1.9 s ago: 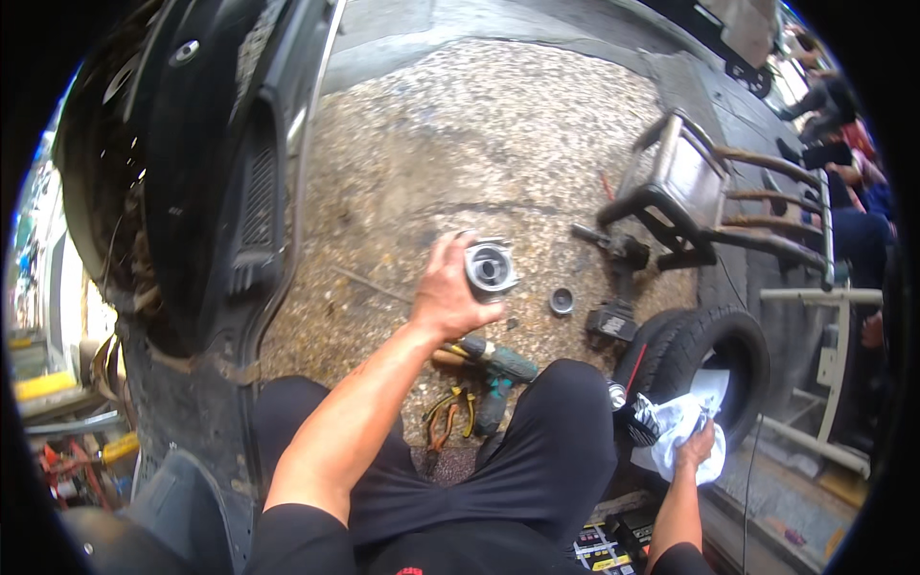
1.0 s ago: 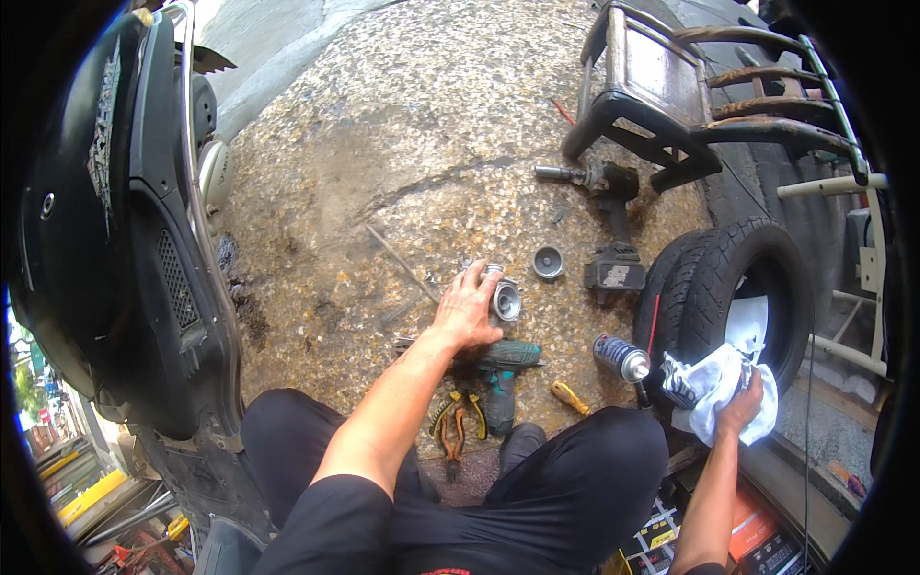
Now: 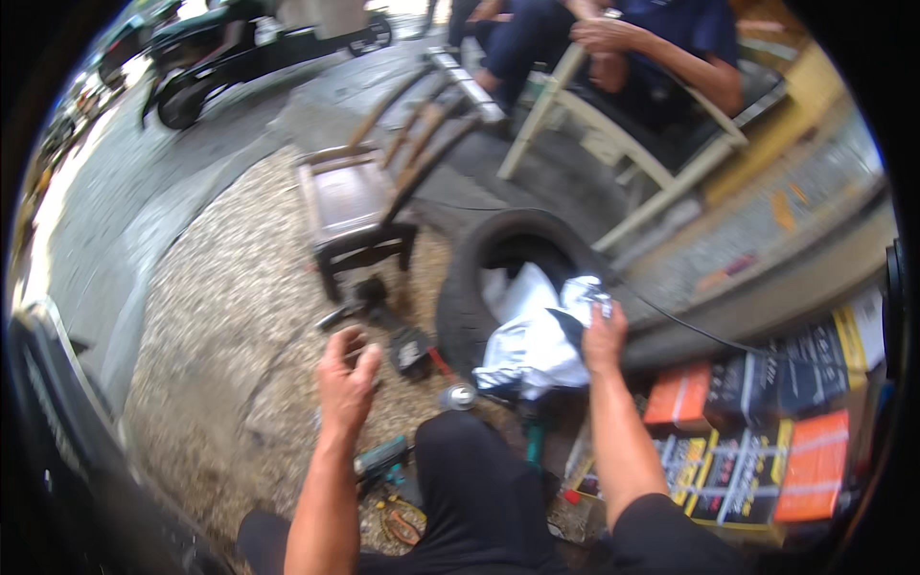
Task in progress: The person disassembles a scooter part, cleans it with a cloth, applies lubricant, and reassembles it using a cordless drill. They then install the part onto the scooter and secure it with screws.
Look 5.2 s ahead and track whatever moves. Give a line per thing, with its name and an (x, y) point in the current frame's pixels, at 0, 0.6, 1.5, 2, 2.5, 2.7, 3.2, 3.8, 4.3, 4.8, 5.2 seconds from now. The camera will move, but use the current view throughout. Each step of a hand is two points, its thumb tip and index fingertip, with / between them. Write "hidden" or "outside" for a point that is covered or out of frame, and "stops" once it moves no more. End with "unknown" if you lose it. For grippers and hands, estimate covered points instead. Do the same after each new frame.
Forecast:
silver carburetor body with hose: hidden hidden (334, 420) (334, 420) (334, 420) (332, 421) (332, 418) (311, 409) (264, 433) (252, 442) (240, 440)
white cloth with black stripes: (539, 339) (547, 368) (571, 325) (530, 330) (505, 345) stops
black and yellow diaphragm slide: hidden hidden hidden (814, 469) (609, 371) (454, 300) (332, 371) (346, 373) (330, 410) (317, 421) (311, 421)
left hand: (374, 347)/(362, 326) (527, 334)/(524, 316) (536, 257)/(538, 258) (500, 344)/(503, 340) (308, 397)/(301, 404) (334, 413)/(311, 417) (356, 429)/(316, 417) (328, 425)/(295, 400) (301, 443)/(256, 396) (296, 451)/(252, 402) (289, 447)/(240, 407)
right hand: (595, 305)/(594, 305) (542, 315)/(545, 324) unknown

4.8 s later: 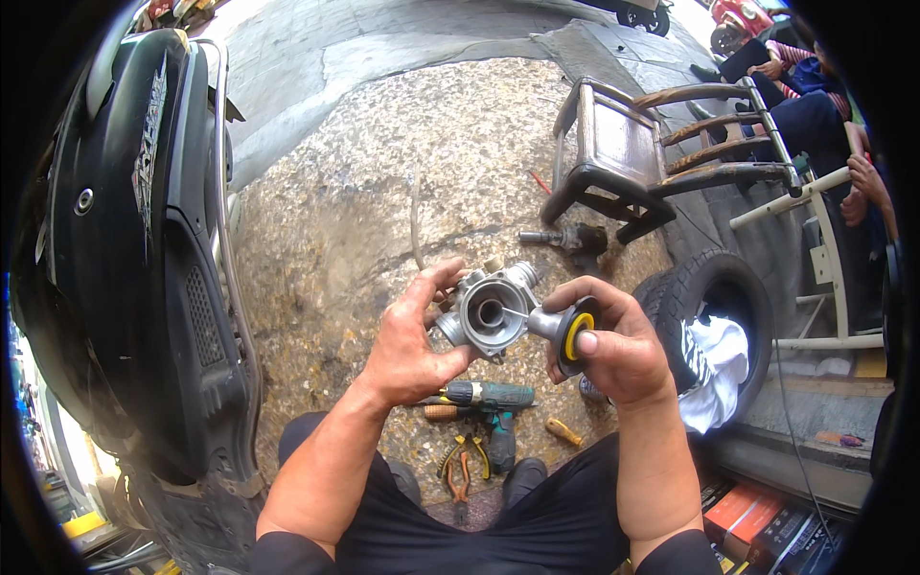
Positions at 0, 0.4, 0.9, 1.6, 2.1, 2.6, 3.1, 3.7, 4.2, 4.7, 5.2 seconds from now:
silver carburetor body with hose: (489, 309) (475, 297) (468, 289) (460, 278) (479, 278) (462, 306) (453, 301) (454, 295) (451, 287) (461, 282) (459, 292)
black and yellow diaphragm slide: (571, 333) (561, 329) (519, 314) (507, 313) (519, 311) (486, 370) (495, 344) (489, 340) (488, 340) (501, 336) (499, 323)
left hand: (475, 345)/(456, 262) (472, 336)/(438, 257) (462, 333)/(430, 258) (452, 330)/(424, 255) (475, 335)/(432, 254) (457, 298)/(459, 270) (445, 288)/(423, 269) (435, 285)/(414, 265) (430, 287)/(407, 261) (452, 297)/(425, 262) (447, 286)/(429, 274)
right hand: (583, 344)/(548, 300) (573, 337)/(539, 293) (526, 318)/(508, 289) (504, 312)/(490, 311) (512, 311)/(508, 296) (499, 366)/(495, 343) (502, 345)/(508, 327) (487, 341)/(499, 332) (485, 341)/(499, 328) (498, 331)/(511, 325) (518, 326)/(531, 295)

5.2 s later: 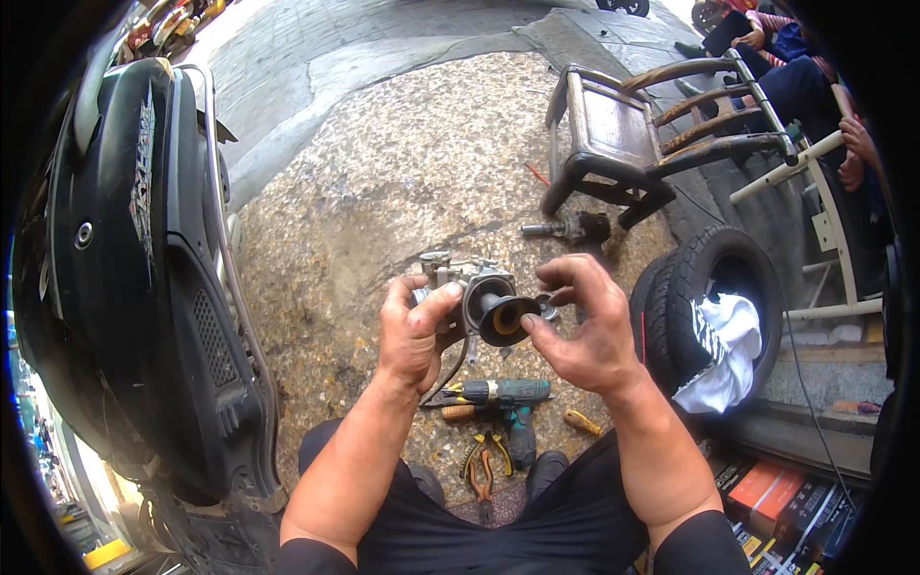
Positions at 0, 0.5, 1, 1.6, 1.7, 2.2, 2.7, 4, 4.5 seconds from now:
silver carburetor body with hose: (464, 292) (471, 296) (472, 297) (473, 299) (471, 304) (475, 301) (485, 276) (526, 342) (522, 347)
black and yellow diaphragm slide: (507, 319) (512, 313) (514, 317) (514, 318) (507, 322) (440, 265) (456, 207) (528, 255) (534, 275)
left hand: (453, 287)/(434, 276) (456, 285)/(442, 276) (460, 284)/(447, 277) (462, 286)/(446, 279) (457, 288)/(449, 284) (416, 267)/(466, 281) (423, 286)/(462, 257) (501, 372)/(544, 302) (494, 376)/(537, 306)
right hand: (527, 320)/(537, 288) (525, 330)/(525, 299) (525, 329)/(528, 295) (516, 334)/(523, 295) (518, 334)/(530, 284) (518, 326)/(514, 264) (492, 313)/(522, 282) (539, 276)/(529, 252) (545, 286)/(536, 266)

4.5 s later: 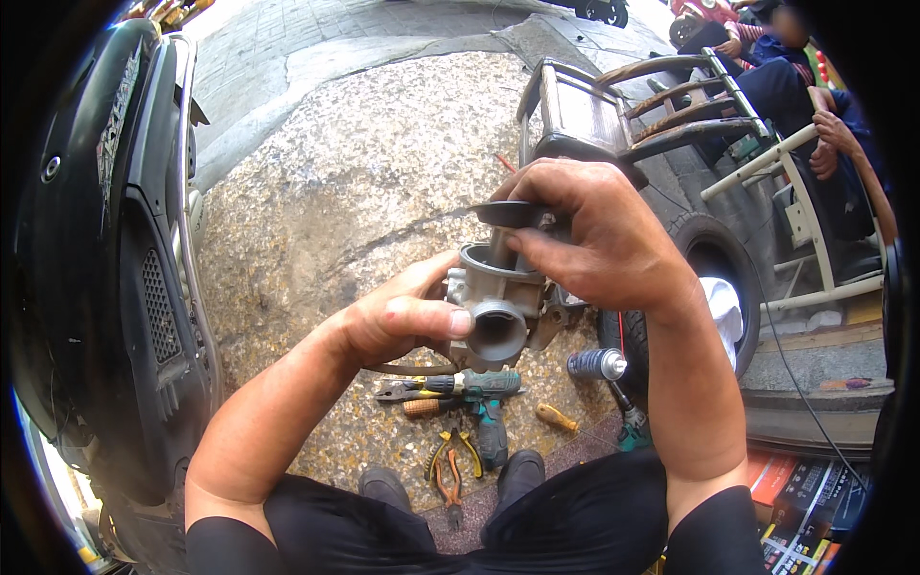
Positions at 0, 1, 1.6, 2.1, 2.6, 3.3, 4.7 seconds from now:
silver carburetor body with hose: (496, 305) (503, 277) (483, 243) (475, 214) (485, 228) (473, 231) (474, 241)
black and yellow diaphragm slide: (509, 218) (503, 244) (496, 233) (504, 223) (509, 232) (495, 242) (493, 261)
left hand: (465, 329)/(510, 267) (489, 336)/(496, 221) (498, 293)/(441, 195) (497, 266)/(426, 200) (480, 275)/(433, 210) (472, 272)/(427, 205) (439, 242)/(435, 204)
right hand: (522, 231)/(511, 208) (549, 214)/(535, 183) (542, 236)/(528, 183) (524, 259)/(530, 171) (506, 276)/(518, 177) (518, 270)/(516, 191) (536, 251)/(518, 227)

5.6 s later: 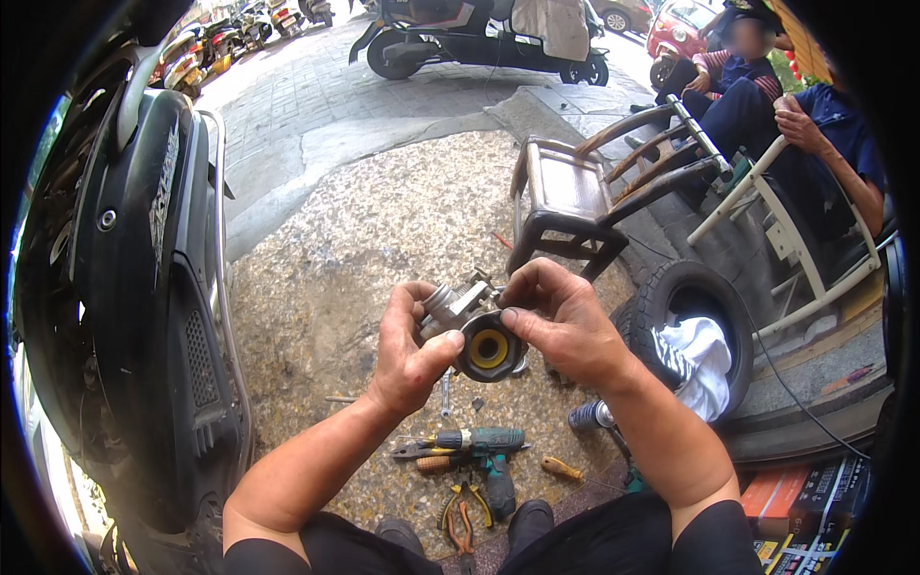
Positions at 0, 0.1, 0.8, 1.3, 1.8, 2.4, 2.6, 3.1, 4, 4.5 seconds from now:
silver carburetor body with hose: (467, 316) (467, 315) (467, 319) (469, 323) (466, 325) (463, 326) (463, 327) (465, 330) (447, 334) (454, 340)
black and yellow diaphragm slide: (487, 348) (488, 345) (488, 349) (492, 354) (489, 353) (477, 357) (476, 357) (478, 361) (453, 369) (461, 362)
right hand: (499, 314)/(496, 300) (502, 316)/(495, 299) (513, 329)/(480, 308) (509, 342)/(475, 320) (509, 330)/(501, 315) (501, 331)/(492, 310) (498, 327)/(490, 311) (487, 326)/(483, 328) (461, 329)/(463, 336) (481, 329)/(466, 334)

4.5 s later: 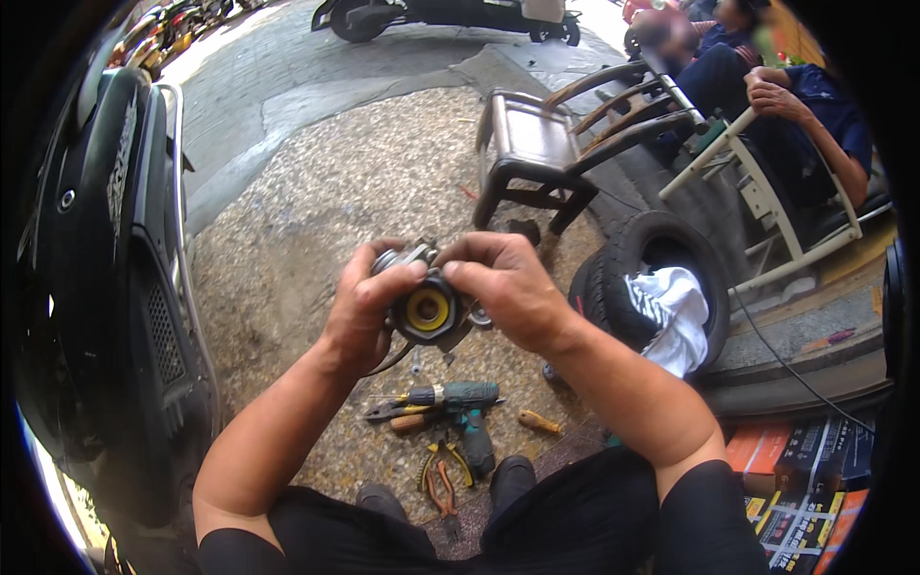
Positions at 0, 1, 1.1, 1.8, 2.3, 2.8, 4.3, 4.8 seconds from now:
silver carburetor body with hose: (418, 285) (429, 291) (431, 286) (410, 254) (409, 251) (403, 247) (328, 222) (337, 233)
black and yellow diaphragm slide: (427, 308) (430, 271) (431, 265) (410, 238) (411, 237) (412, 243) (322, 200) (338, 225)
left hand: (412, 265)/(405, 245) (398, 267)/(411, 245) (400, 273)/(409, 239) (384, 258)/(376, 222) (378, 260)/(373, 218) (384, 266)/(367, 212) (343, 235)/(308, 184) (358, 250)/(319, 202)
right hand: (446, 271)/(430, 277) (462, 249)/(437, 245) (465, 249)/(440, 242) (444, 300)/(415, 255) (452, 282)/(432, 226) (459, 270)/(449, 225) (386, 373)/(371, 358) (444, 246)/(440, 236)

